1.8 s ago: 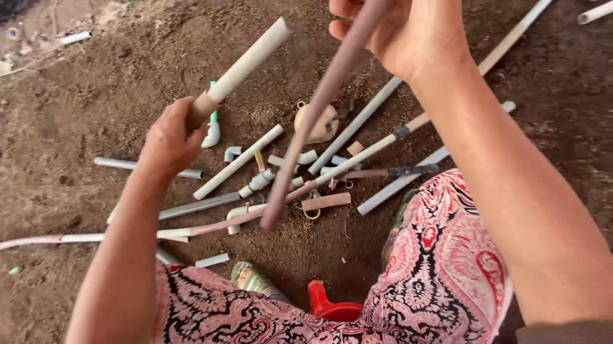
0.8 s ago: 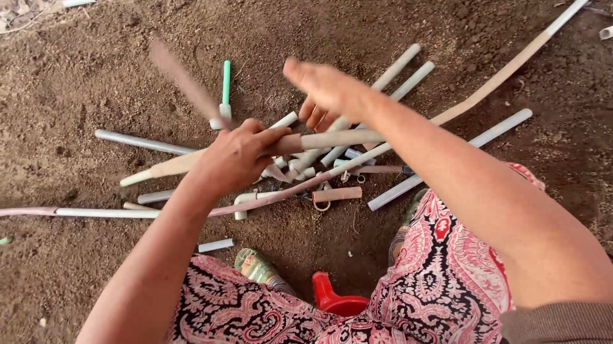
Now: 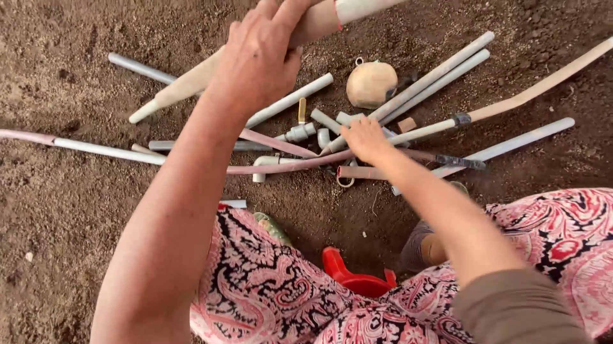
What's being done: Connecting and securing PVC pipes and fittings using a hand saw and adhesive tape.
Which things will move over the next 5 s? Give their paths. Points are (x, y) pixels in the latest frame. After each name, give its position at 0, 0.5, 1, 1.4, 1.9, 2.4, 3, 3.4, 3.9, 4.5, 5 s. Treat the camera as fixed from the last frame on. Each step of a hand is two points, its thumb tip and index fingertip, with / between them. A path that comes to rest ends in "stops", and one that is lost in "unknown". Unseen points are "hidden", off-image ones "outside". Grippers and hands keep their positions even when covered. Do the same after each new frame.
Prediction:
tan rubber hose with white pipe tip: (213, 69) (219, 97) (258, 120) (268, 127) (287, 127) (272, 84) (333, 96) (208, 102) (208, 120) (231, 126) (197, 109)
pink rubber hose with long grey pipe: (337, 143) (380, 97) (443, 80) (497, 66) (452, 143) (466, 140) (431, 143) stops
short white PVC pipe: (374, 5) (424, 86) (410, 136) (410, 142) (442, 147) (436, 114) (463, 107) (367, 110) (350, 111) (360, 115) (436, 113)
left hand: (289, 48)/(304, 6) (301, 105)/(319, 66) (330, 140)/(348, 97) (332, 142)/(341, 125) (352, 137)/(355, 127) (343, 94)/(343, 95) (259, 118)/(270, 116) (197, 115)/(198, 89) (311, 132)/(313, 100) (308, 128)/(299, 128) (274, 99)/(261, 101)
right hand: (353, 140)/(344, 135) (378, 83)/(380, 88) (474, 48)/(481, 55) (545, 29)/(546, 26) (455, 118)/(444, 92) (458, 103)/(452, 87) (469, 109)/(451, 85) (386, 117)/(372, 103) (360, 115)/(345, 103) (390, 112)/(385, 116) (430, 145)/(439, 139)

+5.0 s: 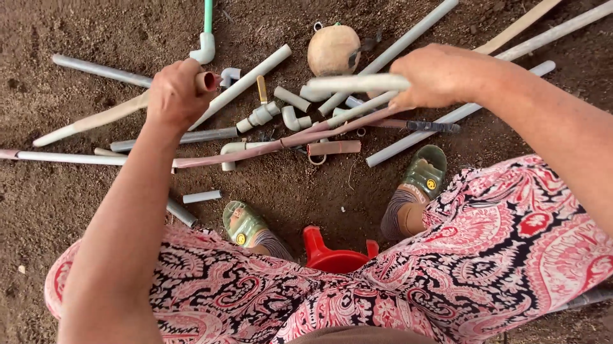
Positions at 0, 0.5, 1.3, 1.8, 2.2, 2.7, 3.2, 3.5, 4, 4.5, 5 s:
tan rubber hose with white pipe tip: (129, 107) (140, 83) (161, 94) (182, 119) (183, 118) (171, 105) (183, 104) (184, 105) stops
pink rubber hose with long grey pipe: (426, 99) (426, 99) (422, 90) (477, 43) (461, 50) (536, 56) (533, 69) (539, 73) (513, 77) (528, 86) (526, 88)
short white PVC pipe: (359, 83) (353, 79) (333, 94) stops
left hand: (217, 82)/(203, 86) (239, 56)/(227, 24) (279, 77)/(281, 31) (306, 125)/(295, 109) (299, 114)/(286, 104) (285, 100)/(276, 83) (285, 86)/(279, 72) (284, 89)/(278, 79) (286, 94)/(278, 81) (288, 97)/(279, 87) (288, 97)/(279, 91)
right hand: (389, 114)/(400, 104) (368, 52)/(381, 32) (348, 105)/(353, 106) (377, 70)/(375, 66) (311, 88)/(307, 102) (344, 70)/(345, 59) (329, 76)/(333, 62) (325, 76)/(331, 64) (316, 81)/(325, 70) (314, 82)/(325, 78) (313, 84)/(321, 82)

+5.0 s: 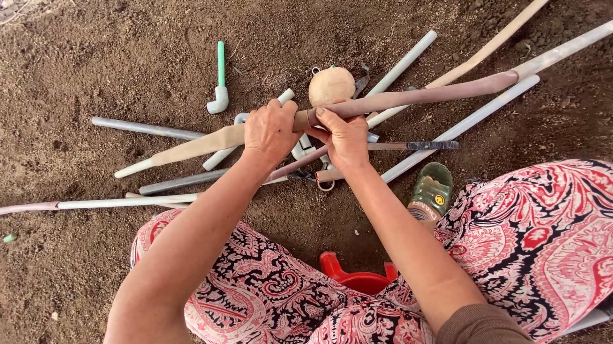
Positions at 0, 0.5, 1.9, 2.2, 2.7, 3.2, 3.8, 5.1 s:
tan rubber hose with white pipe tip: (213, 141) (212, 144) (220, 147) (217, 155) (216, 163) (215, 159) (216, 153) (212, 149)
pink rubber hose with long grey pipe: (479, 86) (476, 92) (483, 75) (481, 75) (476, 70) (461, 67) (460, 80) (462, 74)
left hand: (296, 125)/(288, 121) (292, 119)/(286, 121) (303, 131)/(301, 131) (311, 137)/(306, 137) (308, 138)/(305, 135) (315, 142)/(305, 124) (320, 142)/(303, 124) (313, 124)/(296, 114)
right hand: (316, 111)/(323, 108) (313, 113)/(326, 109) (321, 109)/(329, 121) (324, 111)/(333, 123) (327, 107)/(334, 120) (314, 108)/(322, 114) (333, 101)/(326, 119) (329, 108)/(327, 104)

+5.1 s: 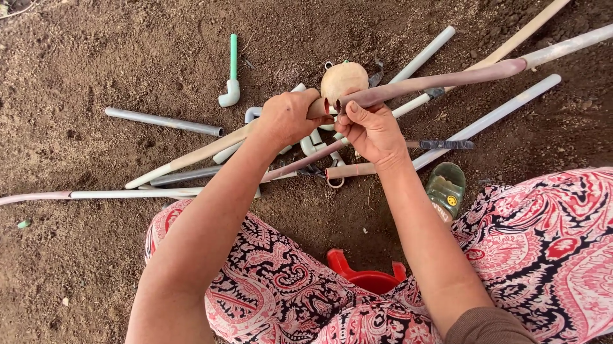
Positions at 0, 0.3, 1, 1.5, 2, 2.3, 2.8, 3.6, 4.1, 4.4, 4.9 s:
tan rubber hose with white pipe tip: (227, 141) (228, 142) (230, 146) (233, 150) (236, 152) (233, 151) (233, 151) (234, 150) (232, 149) (233, 147) (230, 138)
left hand: (330, 120)/(312, 109) (323, 117)/(312, 108) (331, 130)/(319, 110) (330, 131)/(316, 115) (332, 133)/(317, 115) (330, 134)/(318, 116) (332, 133)/(323, 114) (329, 134)/(321, 112) (330, 134)/(323, 115) (328, 132)/(322, 112) (338, 130)/(327, 102)
right hand: (347, 104)/(345, 100) (343, 104)/(344, 102) (341, 105)/(343, 103) (336, 110)/(339, 105) (336, 111)/(341, 111) (338, 108)/(339, 110) (342, 104)/(345, 107) (338, 111)/(340, 112) (341, 103)/(342, 111) (340, 108)/(343, 115) (333, 107)/(334, 117)

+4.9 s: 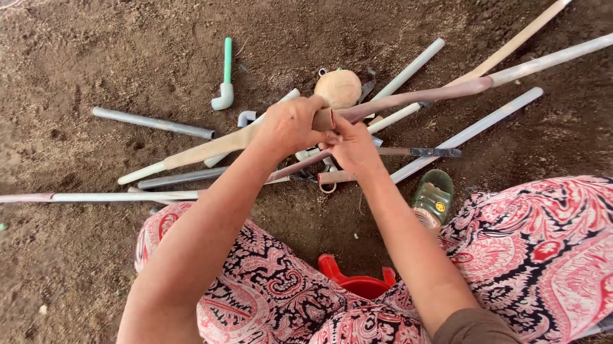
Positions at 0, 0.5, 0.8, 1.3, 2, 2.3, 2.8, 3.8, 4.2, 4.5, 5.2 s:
tan rubber hose with white pipe tip: (222, 144) (210, 148) (206, 158) (200, 106) (245, 107) (156, 35) (185, 80) (187, 119) (209, 115) (216, 120) (217, 116)
pink rubber hose with long grey pipe: (465, 89) (440, 92) (473, 60) outside (511, 22) (523, 6) (509, 23) (536, 0) (514, 42) (512, 34) (519, 27)
left hand: (330, 138)/(319, 110) (309, 136)/(301, 126) (308, 130)/(296, 128) (323, 42)/(308, 41) (357, 82)/(353, 76) (266, 21)/(263, 17) outside (285, 111)/(278, 94) (321, 110)/(312, 88) (329, 104)/(319, 85) (331, 96)/(314, 85)
right hand: (325, 115)/(326, 125) (469, 88)/(439, 91) (517, 26)/(510, 34) outside (365, 81)/(362, 53) (364, 60)/(353, 20) (361, 45)/(357, 11) (371, 46)/(362, 16) (350, 89)/(341, 62) (340, 92)/(335, 69) (342, 86)/(332, 64)

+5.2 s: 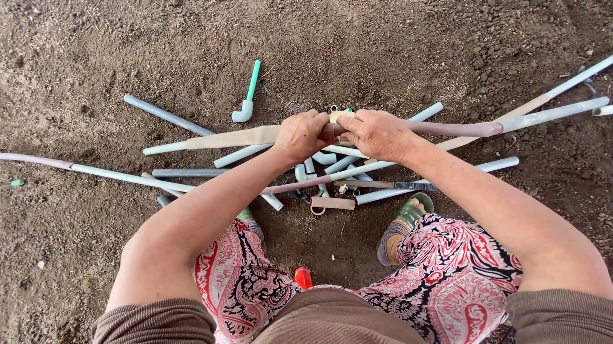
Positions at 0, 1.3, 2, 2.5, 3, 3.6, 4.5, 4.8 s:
pink rubber hose with long grey pipe: (476, 130) (471, 135) (467, 132) (477, 137) (478, 140) (470, 139) (466, 135) (460, 137)
left hand: (333, 140)/(321, 129) (330, 138)/(330, 114) (332, 135)/(328, 114) (332, 140)/(331, 119) (332, 143)/(333, 123) (333, 140)/(336, 117) (326, 137)/(321, 125) (327, 136)/(322, 124)

